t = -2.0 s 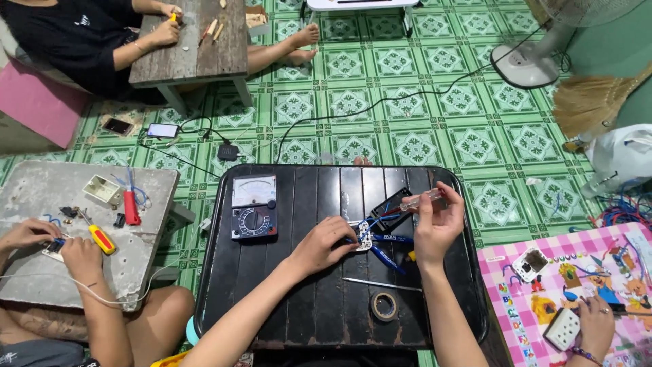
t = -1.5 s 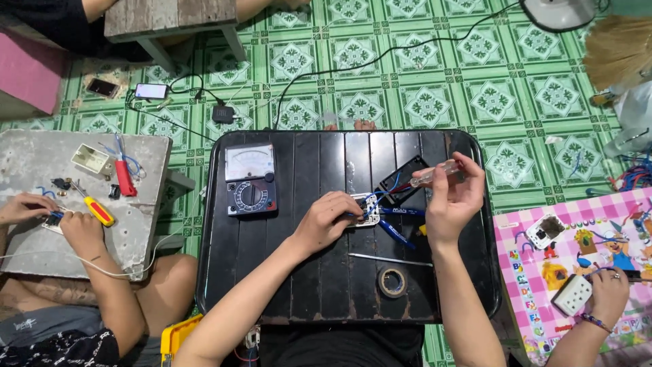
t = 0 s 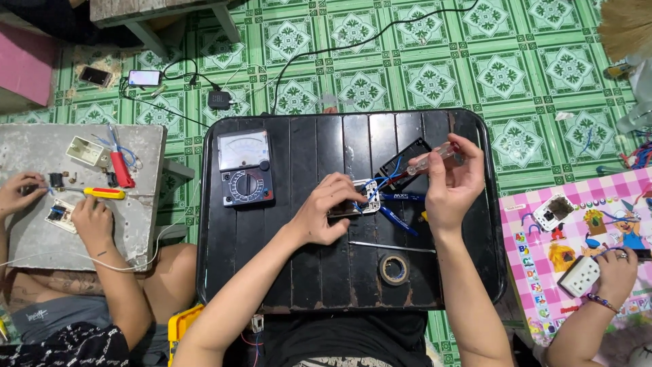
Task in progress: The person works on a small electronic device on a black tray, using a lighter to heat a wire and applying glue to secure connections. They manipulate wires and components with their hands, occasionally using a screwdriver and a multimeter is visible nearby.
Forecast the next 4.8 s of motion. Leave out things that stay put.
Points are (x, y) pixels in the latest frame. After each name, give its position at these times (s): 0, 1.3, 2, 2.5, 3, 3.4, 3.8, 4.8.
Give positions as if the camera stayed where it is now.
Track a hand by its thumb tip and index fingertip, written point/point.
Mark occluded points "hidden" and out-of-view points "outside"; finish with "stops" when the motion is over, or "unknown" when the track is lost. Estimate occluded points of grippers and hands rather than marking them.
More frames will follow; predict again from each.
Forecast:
clear-handled tester screwdriver: (426, 160) (423, 162) (450, 172) (482, 240) (462, 220) (399, 157) (397, 167) (363, 195)
white socket plate with blue wires: (360, 199) (364, 198) (359, 194) (366, 191) (352, 209) (348, 204) (342, 200) (340, 201)
left hand: (352, 219)/(364, 202) (367, 201)/(364, 201) (371, 199)/(370, 199) (364, 200)/(365, 194) (336, 199)/(339, 201) (343, 220)/(332, 195) (339, 211)/(334, 191) (348, 202)/(344, 183)
right hand: (435, 153)/(451, 137) (430, 154)/(445, 137) (460, 165)/(478, 148) (499, 234)/(517, 224) (477, 214)/(488, 203) (413, 144)/(423, 123) (389, 177)/(381, 158) (350, 197)/(351, 168)

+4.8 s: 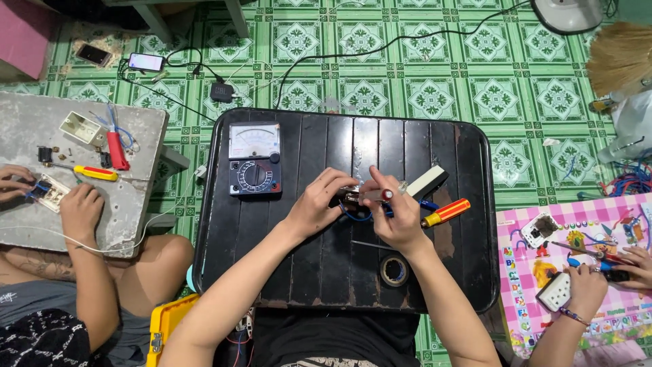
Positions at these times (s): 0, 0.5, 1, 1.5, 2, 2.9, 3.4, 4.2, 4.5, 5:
clear-handled tester screwdriver: (378, 195) (365, 188) (362, 186) (366, 190) (366, 181) (362, 176) (369, 175) (367, 179) (364, 173) (372, 179)
right hand: (364, 196)/(370, 167) (355, 188)/(361, 180) (356, 188)/(354, 176) (354, 192)/(363, 171) (354, 188)/(359, 182) (346, 188)/(353, 183) (351, 190)/(354, 169) (349, 187)/(354, 183) (352, 187)/(354, 176) (350, 188)/(356, 175)

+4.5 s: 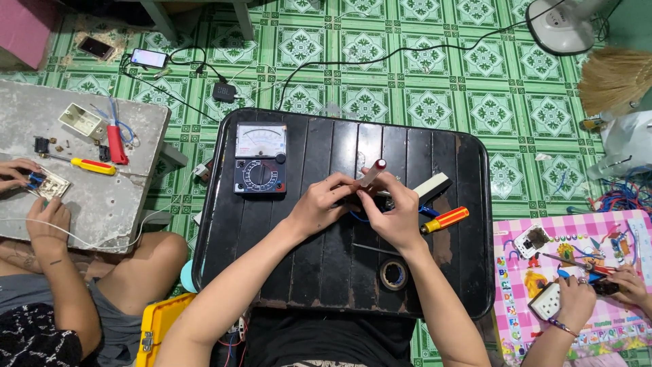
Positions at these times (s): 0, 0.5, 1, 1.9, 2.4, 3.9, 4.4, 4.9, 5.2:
clear-handled tester screwdriver: (371, 174) (378, 181) (369, 177) (369, 177) (387, 170) (386, 167) (387, 165) (388, 164) (393, 162)
left hand: (358, 201)/(360, 190) (358, 201)/(359, 190) (357, 200)/(359, 191) (357, 199)/(357, 184) (352, 204)/(350, 192) (344, 200)/(348, 199) (346, 200)/(347, 201) (350, 196)/(351, 197) (345, 196)/(346, 199)
right hand: (358, 188)/(361, 177) (356, 189)/(363, 176) (358, 187)/(365, 179) (359, 186)/(361, 175) (373, 180)/(374, 165) (370, 180)/(372, 164) (371, 179)/(374, 164) (371, 179)/(374, 164) (374, 180)/(379, 162)

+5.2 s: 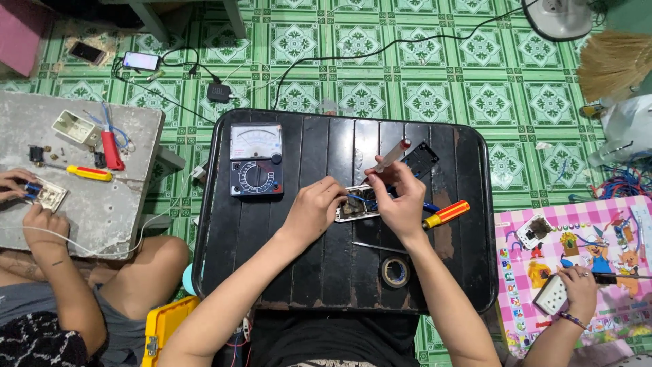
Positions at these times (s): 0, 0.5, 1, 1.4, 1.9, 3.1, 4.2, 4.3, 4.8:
clear-handled tester screwdriver: (390, 157) (385, 135) (397, 153) (401, 153) (407, 171) (407, 177) (409, 179) stops
white socket plate with blue wires: (358, 204) (360, 200) (358, 194) (361, 187) (358, 192) (364, 195) stops
black and cream socket back box: (420, 160) (420, 160) (413, 142) (421, 139) (426, 135) stops
left hand: (343, 193)/(344, 196) (360, 214)/(348, 190) (340, 208)/(348, 179) (358, 200)/(358, 185) (353, 195)/(367, 203) (349, 200)/(364, 208) stops
right hand: (372, 176)/(376, 158) (370, 157)/(403, 97) (378, 171)/(421, 120) (382, 170)/(426, 124) (385, 191)/(438, 139) (399, 188)/(422, 159) (405, 188)/(421, 163) (409, 184)/(421, 165) (411, 187)/(424, 171)

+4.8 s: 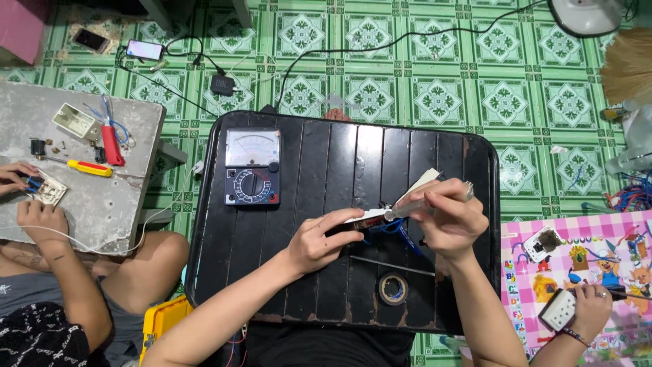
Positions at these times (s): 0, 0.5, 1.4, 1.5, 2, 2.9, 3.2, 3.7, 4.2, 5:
right hand: (411, 212)/(425, 199) (424, 215)/(426, 205) (422, 211)/(428, 207) (419, 210)/(424, 203) (417, 214)/(425, 207) (414, 218)/(423, 212) (414, 218)/(422, 211) (404, 225)/(422, 218) (418, 217)/(422, 208) (410, 225)/(421, 219)

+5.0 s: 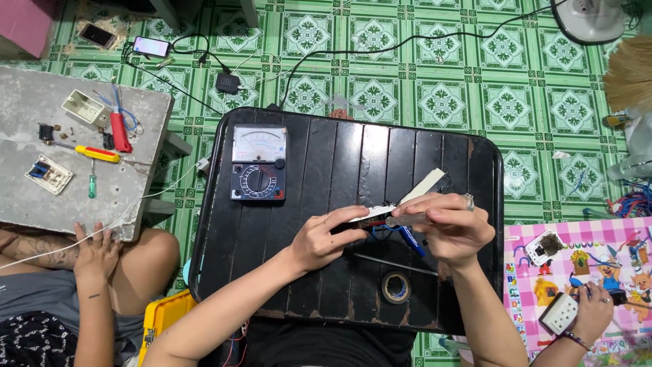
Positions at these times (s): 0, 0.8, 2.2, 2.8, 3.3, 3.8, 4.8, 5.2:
clear-handled tester screwdriver: (410, 218) (410, 216) (415, 211) (457, 198) (454, 204) (461, 212) (486, 272) (485, 272)
white socket plate with blue wires: (371, 217) (369, 216) (371, 213) (363, 203) (365, 200) (375, 199) (366, 202) (366, 202)
left hand: (351, 224)/(366, 234) (352, 224)/(363, 233) (352, 221)/(363, 229) (352, 190)/(352, 191) (352, 187)/(350, 190) (382, 219)/(384, 204) (415, 263)/(412, 257) (408, 270)/(407, 270)
right hand: (413, 223)/(425, 218) (419, 216)/(426, 216) (420, 213)/(430, 205) (478, 182)/(487, 170) (458, 177)/(464, 171) (455, 251)/(465, 225) (485, 272)/(484, 264) (481, 271)/(479, 264)

